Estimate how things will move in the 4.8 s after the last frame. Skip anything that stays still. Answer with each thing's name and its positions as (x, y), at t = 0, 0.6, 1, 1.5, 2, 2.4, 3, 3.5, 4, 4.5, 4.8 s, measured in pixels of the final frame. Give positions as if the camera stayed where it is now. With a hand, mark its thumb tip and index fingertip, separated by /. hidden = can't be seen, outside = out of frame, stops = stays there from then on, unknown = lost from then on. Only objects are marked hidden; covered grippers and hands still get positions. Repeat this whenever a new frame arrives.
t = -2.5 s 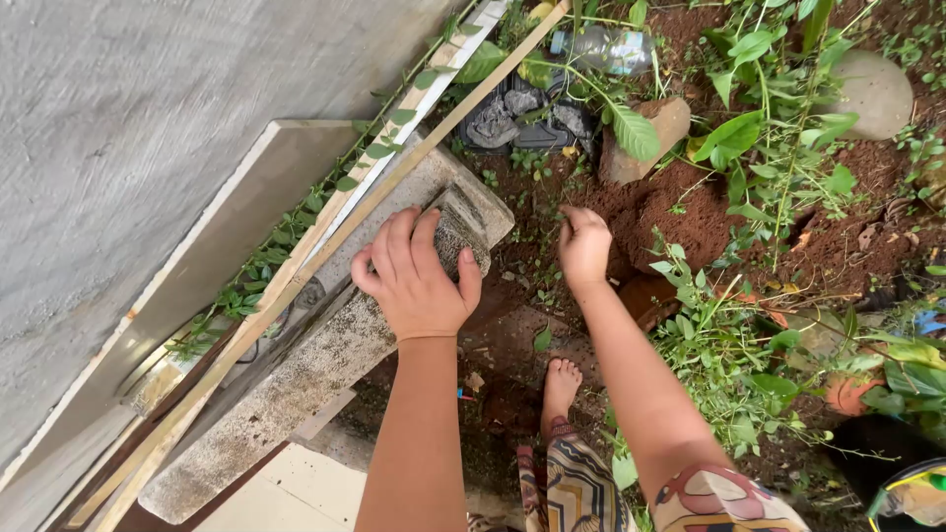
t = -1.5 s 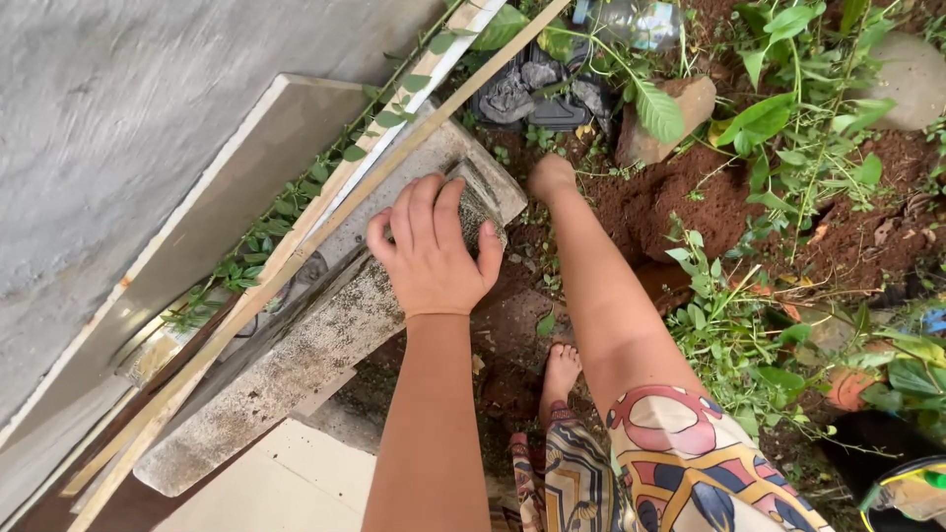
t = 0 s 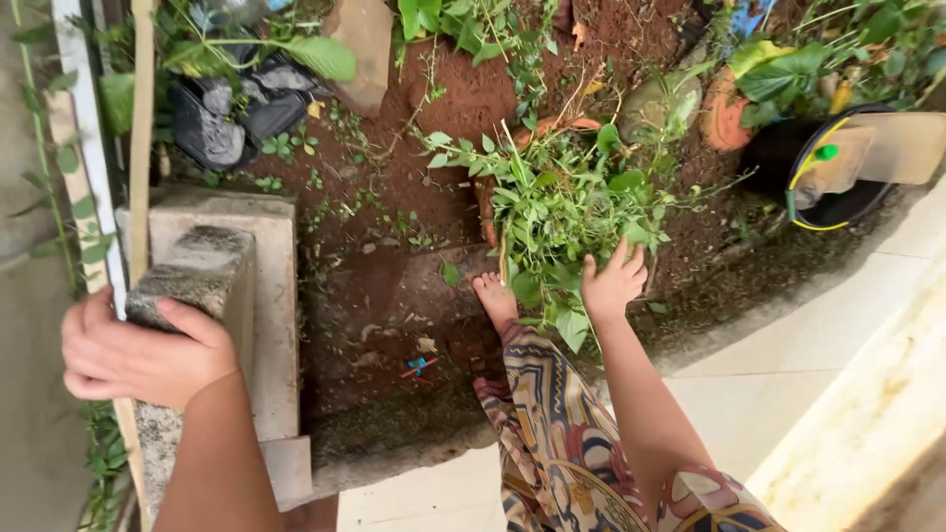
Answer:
bushy weed with roots: (514, 37) (514, 37) outside outside outside outside outside outside (488, 80) (665, 153) (783, 229)
left hand: (159, 310)/(113, 299) (169, 303)/(108, 298) (177, 305)/(121, 301) (178, 293)/(117, 295) (181, 283)/(125, 281) (179, 296)/(123, 292) (164, 325)/(116, 317) outside/(426, 17) (544, 142)/(488, 149) (550, 179)/(519, 120) (488, 180)/(439, 125)
right hand: (588, 260)/(622, 239) (475, 31)/(503, 4) (458, 28)/(467, 33) (469, 54)/outside (479, 34)/(483, 27) (443, 35)/(457, 45) outside/(467, 19) outside (521, 97)/(496, 104) (720, 186)/(708, 224) (836, 297)/(808, 308)

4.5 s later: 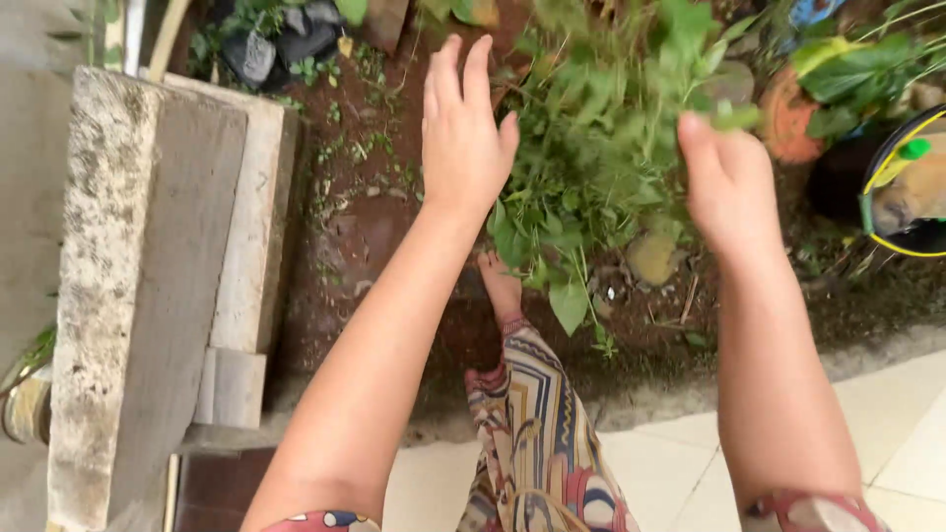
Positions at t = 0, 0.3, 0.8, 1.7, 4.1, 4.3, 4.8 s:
bushy weed with roots: (636, 89) (753, 146) (714, 201) (539, 169) hidden hidden hidden
left hand: (517, 115)/(479, 45) (465, 123)/(395, 35) (496, 127)/(477, 64) (444, 201)/(423, 170) (207, 194)/(176, 174) (206, 193)/(174, 174) (202, 191)/(169, 169)
right hand: (696, 121)/(694, 174) (833, 232)/(806, 256) (805, 291)/(788, 309) (679, 167)/(721, 142) outside outside outside

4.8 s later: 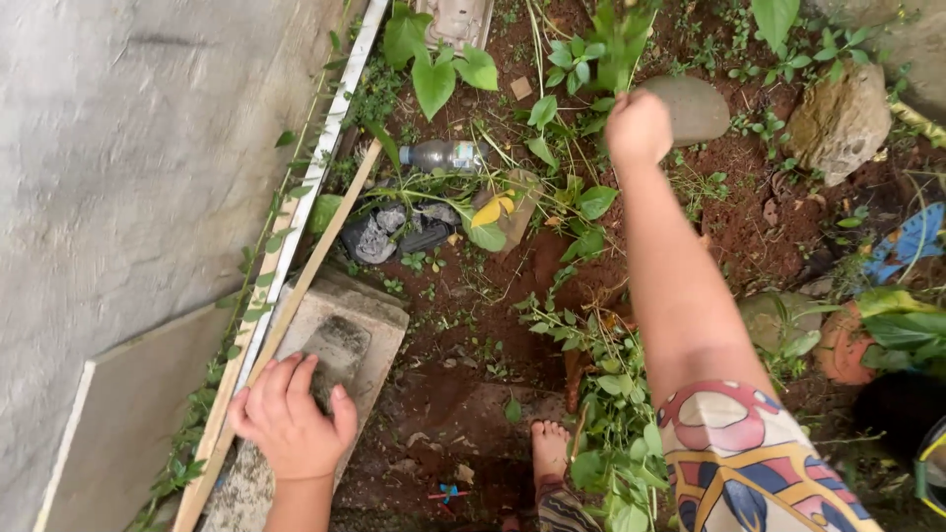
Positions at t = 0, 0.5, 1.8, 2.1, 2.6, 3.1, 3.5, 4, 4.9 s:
bunch of long leafy weeds: (621, 47) (561, 113) (470, 150) (464, 142) (464, 163) (475, 175) (413, 214) (685, 436) outside
left hand: (336, 383)/(309, 356) (349, 375)/(322, 347) (311, 380)/(290, 351) (310, 372)/(286, 342) (312, 373)/(289, 345) (314, 374)/(287, 344) (319, 369)/(294, 342) (483, 524)/(454, 514) outside
right hand: (625, 96)/(620, 112) (568, 151)/(564, 162) (387, 201)/(404, 148) (408, 196)/(395, 143) (402, 224)/(410, 200) (402, 214)/(417, 219) (414, 263)/(419, 271) outside outside

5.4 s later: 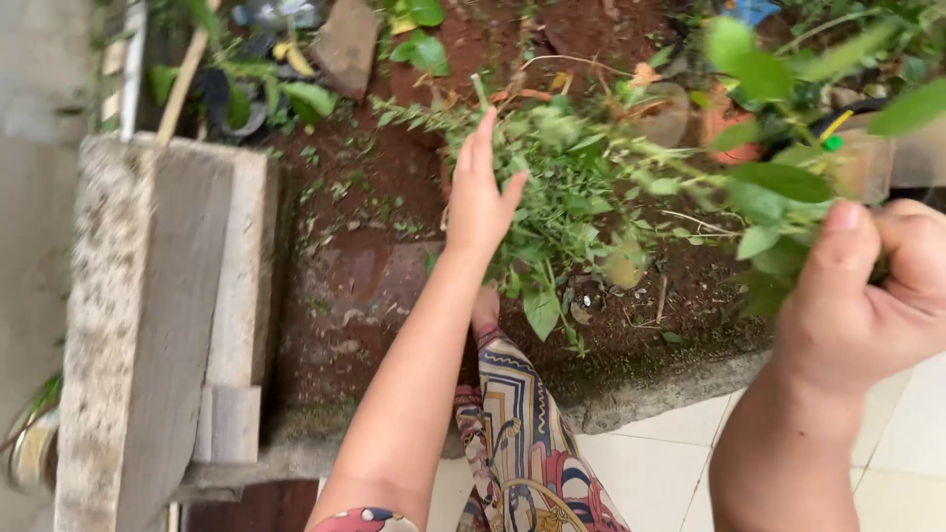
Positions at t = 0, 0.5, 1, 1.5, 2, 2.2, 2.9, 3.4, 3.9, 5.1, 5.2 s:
bunch of long leafy weeds: (761, 185) (616, 178) (544, 159) hidden hidden hidden hidden hidden hidden hidden hidden
broad-leaved weed sprig: (251, 81) (251, 81) (251, 81) (251, 81) (251, 81) (184, 78) (236, 114) (220, 74) (447, 114) hidden hidden
left hand: (524, 177)/(486, 113) (502, 132)/(503, 117) (458, 212)/(440, 189) (306, 274)/(311, 275) (34, 249)/(42, 276) (39, 257)/(48, 281) (67, 250)/(68, 271) (81, 252)/(83, 272) (110, 258)/(112, 281) (15, 290)/outside (14, 292)/outside
right hand: (846, 211)/(834, 259) (752, 180)/(721, 193) (565, 190)/(582, 196) (592, 177)/(635, 142) (185, 100)/(178, 76) (173, 86)/(173, 60) (230, 102)/(245, 108) (214, 70)/(223, 64) (479, 139)/(476, 132) (59, 111)/(25, 104) (4, 115)/outside

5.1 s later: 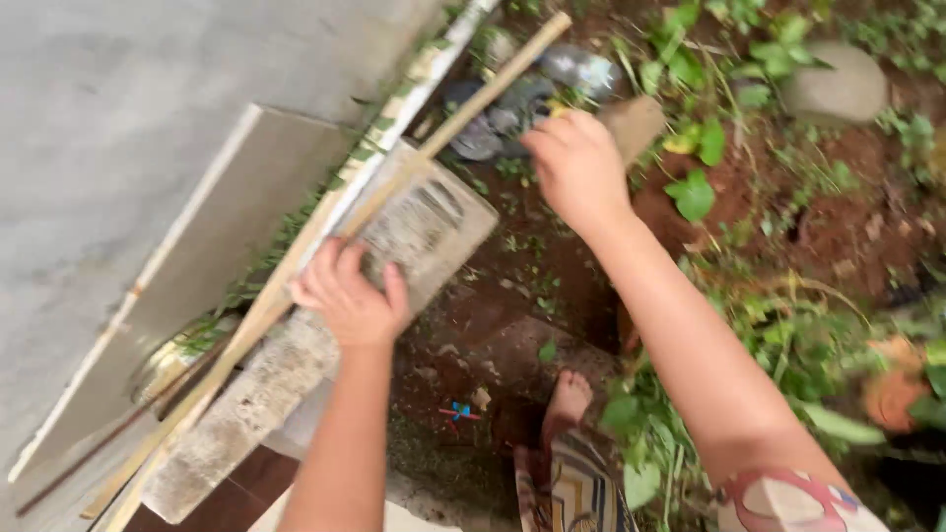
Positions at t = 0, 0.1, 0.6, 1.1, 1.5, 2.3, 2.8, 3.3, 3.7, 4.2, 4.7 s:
long small-leaved vine: (370, 140) (370, 140) (367, 141) (487, 135) (617, 221) (778, 424) (695, 444) (649, 407) (619, 436) (635, 422) (647, 410)
left hand: (391, 265)/(361, 246) (389, 266)/(358, 247) (373, 257)/(345, 241) (374, 250)/(349, 229) (390, 280)/(362, 266) (621, 447)/(617, 433) (730, 280)/(704, 291) (701, 290)/(690, 297) (678, 410)/(667, 411) (721, 490)/(720, 488) (725, 498)/(729, 484)
right hand: (541, 160)/(529, 145) (477, 118)/(461, 102) (390, 72)/(388, 70) (617, 77)/(597, 54) (840, 344)/(850, 341) outside/(820, 525) outside (723, 519)/(720, 513) outside outside outside

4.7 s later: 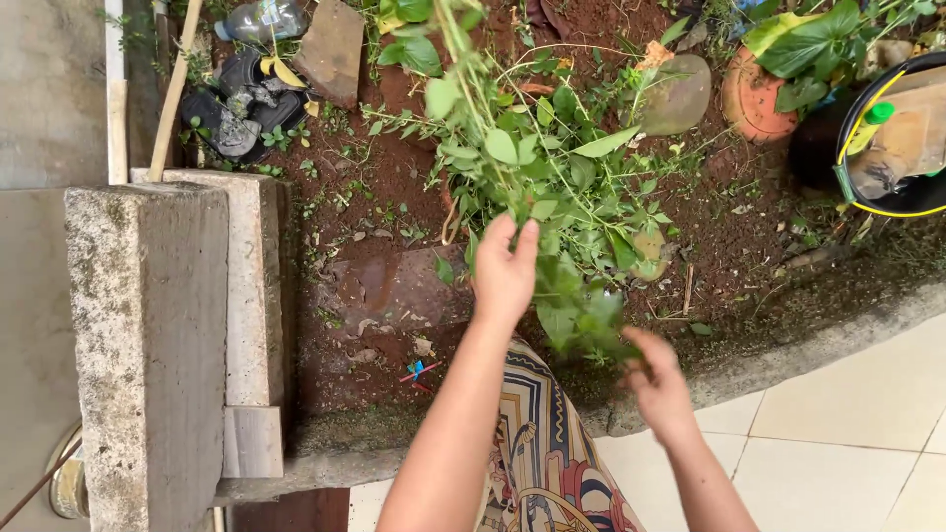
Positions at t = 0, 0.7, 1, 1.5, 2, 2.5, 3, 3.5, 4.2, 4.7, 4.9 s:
terracotta pot filled with weeds: (525, 163) (525, 163) (525, 163) (525, 163) (525, 163) (514, 144) (455, 179) (372, 233) (389, 231) stops
long small-leaved vine: (535, 229) (485, 290) (546, 259) (522, 174) hidden hidden hidden hidden hidden hidden hidden
left hand: (532, 224)/(532, 212) (428, 312)/(440, 295) (507, 281)/(524, 259) (461, 190)/(440, 171) (438, 177)/(422, 166) (455, 177)/(441, 165) (410, 225)/(392, 218) (357, 325)/(345, 319) (461, 373)/(435, 357) (560, 347)/(548, 340) (618, 364)/(607, 353)
right hand: (635, 364)/(624, 333) (553, 286)/(542, 260) (543, 299)/(556, 252) (508, 203)/(506, 159) (507, 190)/(505, 173) (536, 159)/(522, 147) (512, 139)/(536, 145) (396, 215)/(399, 175) (818, 413)/(813, 400) outside/(945, 244) outside

